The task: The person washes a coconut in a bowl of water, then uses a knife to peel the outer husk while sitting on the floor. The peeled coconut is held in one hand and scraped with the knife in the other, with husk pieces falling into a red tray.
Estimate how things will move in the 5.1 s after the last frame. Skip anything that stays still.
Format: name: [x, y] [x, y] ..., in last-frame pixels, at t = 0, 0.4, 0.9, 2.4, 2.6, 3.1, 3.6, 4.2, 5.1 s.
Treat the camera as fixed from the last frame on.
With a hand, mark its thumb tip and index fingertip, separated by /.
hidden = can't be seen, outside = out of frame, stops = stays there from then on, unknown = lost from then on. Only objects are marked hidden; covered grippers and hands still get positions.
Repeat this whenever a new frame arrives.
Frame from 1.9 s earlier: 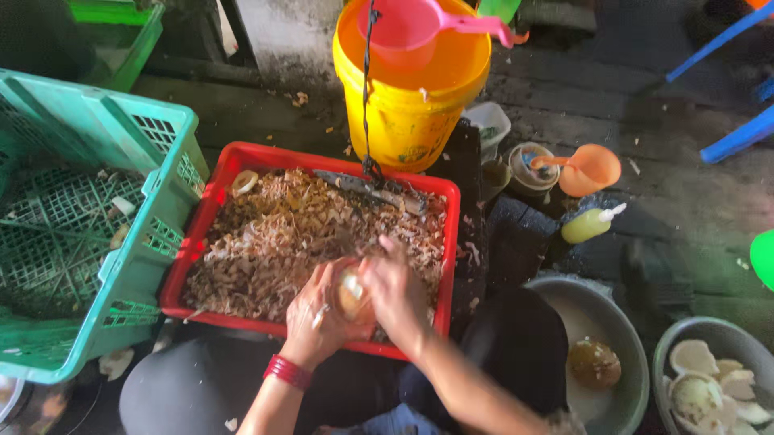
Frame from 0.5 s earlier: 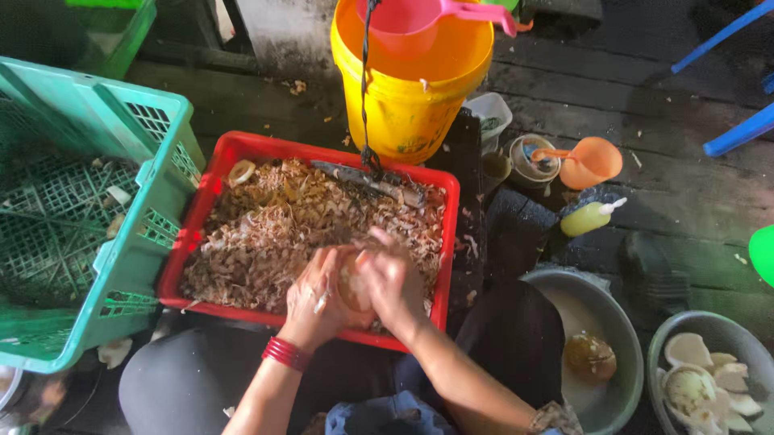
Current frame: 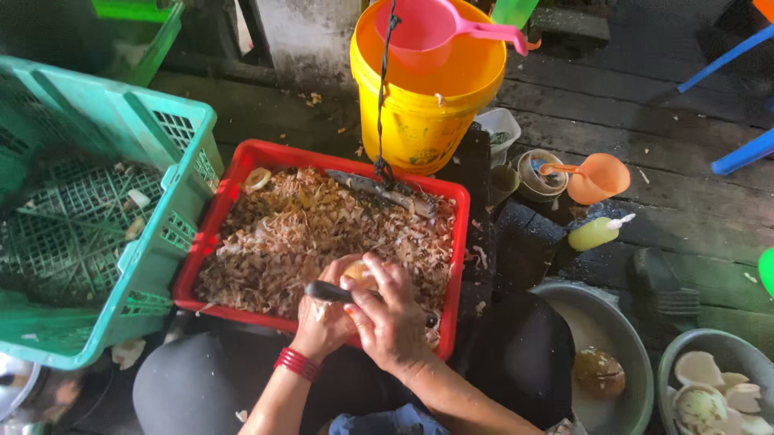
peeled coconut: [358, 283] [361, 279] [366, 282] [368, 287] [369, 282] [370, 284] [379, 287] [375, 281] [372, 273]
black-handled peeling knife: [345, 296] [346, 280] [353, 304] [394, 236] [396, 236] [402, 235] [409, 234] [390, 254] [356, 290]
left hand: [379, 312]/[357, 252] [381, 299]/[357, 255] [379, 300]/[358, 251] [392, 322]/[365, 255] [389, 319]/[360, 252] [389, 309]/[370, 254] [386, 317]/[374, 260] [391, 300]/[369, 254] [386, 290]/[361, 241]
right hand: [363, 288]/[366, 268] [366, 291]/[366, 276] [368, 299]/[366, 281] [390, 252]/[386, 242] [400, 263]/[399, 246] [384, 265]/[381, 261] [407, 250]/[395, 245] [384, 274]/[384, 257] [368, 289]/[367, 267]

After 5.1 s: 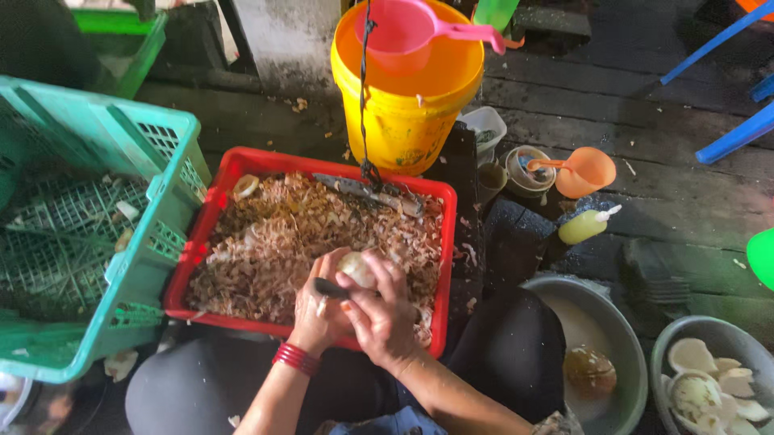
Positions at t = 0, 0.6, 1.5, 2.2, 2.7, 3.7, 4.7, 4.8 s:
black-handled peeling knife: [339, 292] [384, 246] [382, 235] hidden hidden [369, 232] [396, 234] [397, 234]
left hand: [370, 292]/[344, 243] [378, 309]/[352, 254] [373, 303]/[368, 262] [372, 280]/[351, 244] [379, 287]/[341, 238] [376, 282]/[345, 236] [369, 304]/[358, 250] [382, 307]/[341, 246]
right hand: [351, 291]/[349, 269] [386, 253]/[379, 256] [394, 246]/[381, 247] [370, 262]/[363, 253] [376, 253]/[375, 252] [366, 252]/[364, 245] [408, 241]/[390, 233] [402, 241]/[389, 237]

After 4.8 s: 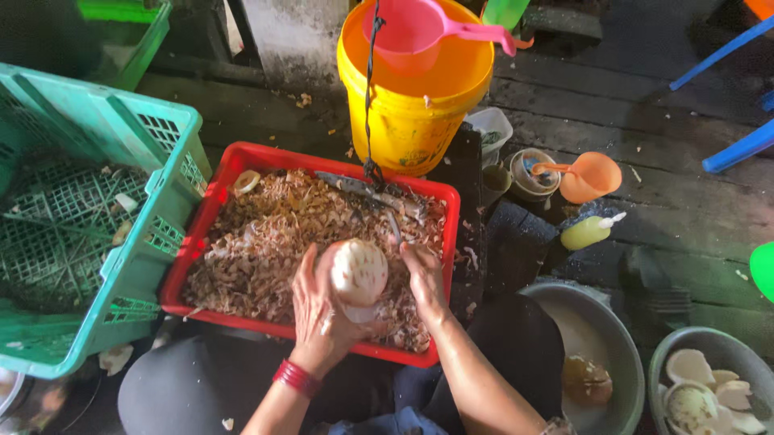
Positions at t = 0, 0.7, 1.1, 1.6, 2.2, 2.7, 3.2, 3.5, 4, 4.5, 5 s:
black-handled peeling knife: [397, 237] hidden hidden hidden [372, 231] [362, 256] [385, 236] [354, 254] [373, 225] [399, 228] [387, 226]
left hand: [379, 312]/[339, 249] [380, 298]/[349, 237] [377, 288]/[362, 242] [380, 287]/[352, 235] [376, 302]/[362, 243] [380, 299]/[357, 239] [382, 305]/[344, 240] [382, 292]/[363, 231] [384, 298]/[360, 242] [384, 301]/[347, 234] [385, 303]/[365, 237]
right hand: [402, 244]/[389, 240] [368, 271]/[368, 271] [368, 261]/[366, 248] [380, 262]/[375, 255] [371, 250]/[360, 247] [372, 249]/[373, 237] [403, 245]/[387, 245] [383, 257]/[379, 255] [378, 246]/[367, 251] [396, 249]/[382, 244] [390, 248]/[381, 248]

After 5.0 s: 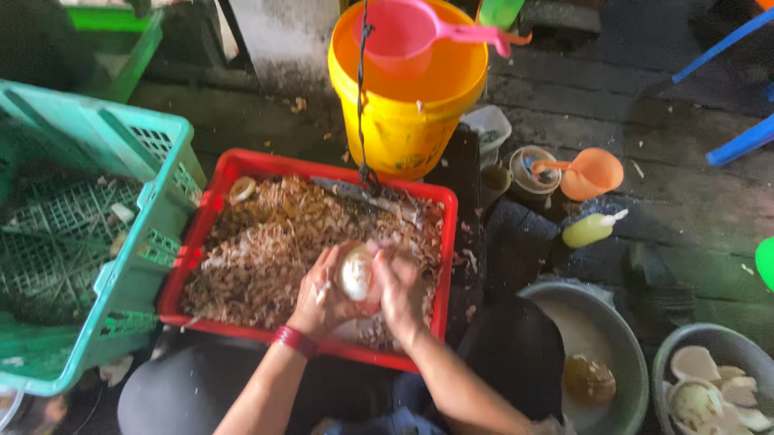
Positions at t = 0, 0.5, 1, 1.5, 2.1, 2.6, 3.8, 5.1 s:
peeled coconut: [359, 273] [363, 275] [365, 276] [356, 275] [356, 270] [359, 275] [362, 275] [277, 243]
black-handled peeling knife: [381, 231] [368, 230] [395, 234] [385, 245] [341, 254] [388, 239] [393, 225] [369, 220]
large metal knife: [368, 199] [368, 199] [368, 199] [368, 199] [368, 199] [368, 199] [368, 199] [368, 247]
left hand: [379, 310]/[357, 244] [378, 310]/[355, 247] [372, 312]/[359, 255] [380, 310]/[346, 249] [381, 290]/[357, 239] [383, 313]/[334, 253] [389, 301]/[341, 248] [234, 244]/[271, 223]
right hand: [384, 253]/[376, 253] [372, 253]/[363, 250] [403, 250]/[388, 241] [391, 248]/[373, 246] [375, 255]/[375, 255] [398, 255]/[384, 256] [385, 245]/[377, 242] [373, 263]/[366, 253]

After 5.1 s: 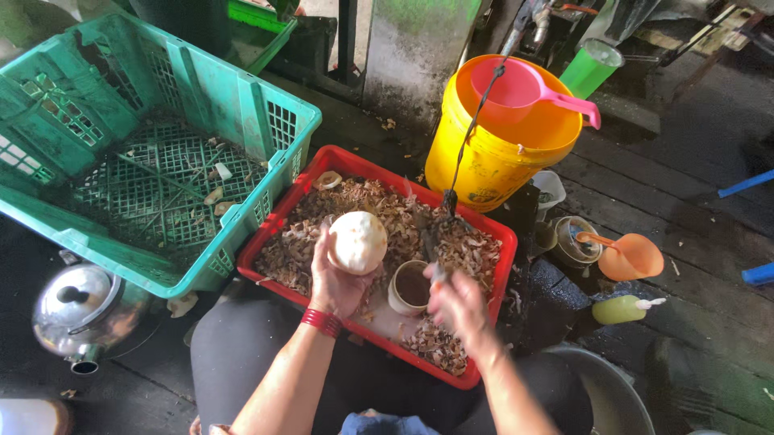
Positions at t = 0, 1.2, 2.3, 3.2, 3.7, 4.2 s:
peeled coconut: [357, 243] [377, 245] [369, 247] [388, 263] [361, 290] [367, 290]
large metal knife: [438, 268] [397, 259] [400, 253] [430, 282] [338, 298] [348, 246]
left hand: [325, 232]/[354, 224] [345, 233]/[372, 225] [340, 229]/[369, 227] [364, 240]/[392, 241] [363, 297]/[357, 264] [348, 273]/[365, 261]
right hand: [441, 283]/[431, 274] [412, 291]/[412, 293] [403, 281]/[406, 289] [418, 300]/[418, 297] [403, 370]/[409, 325] [404, 315]/[409, 295]

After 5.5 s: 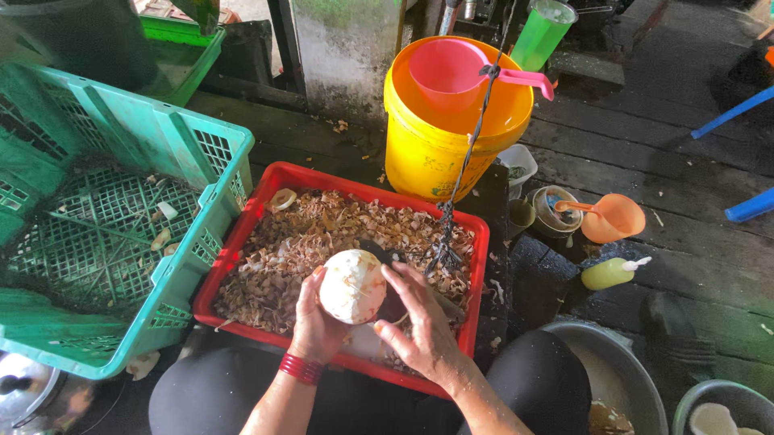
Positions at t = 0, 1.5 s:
peeled coconut: [353, 286] [323, 154]
left hand: [316, 272]/[343, 261] [308, 240]/[324, 234]
right hand: [378, 326]/[386, 270] [312, 159]/[335, 130]

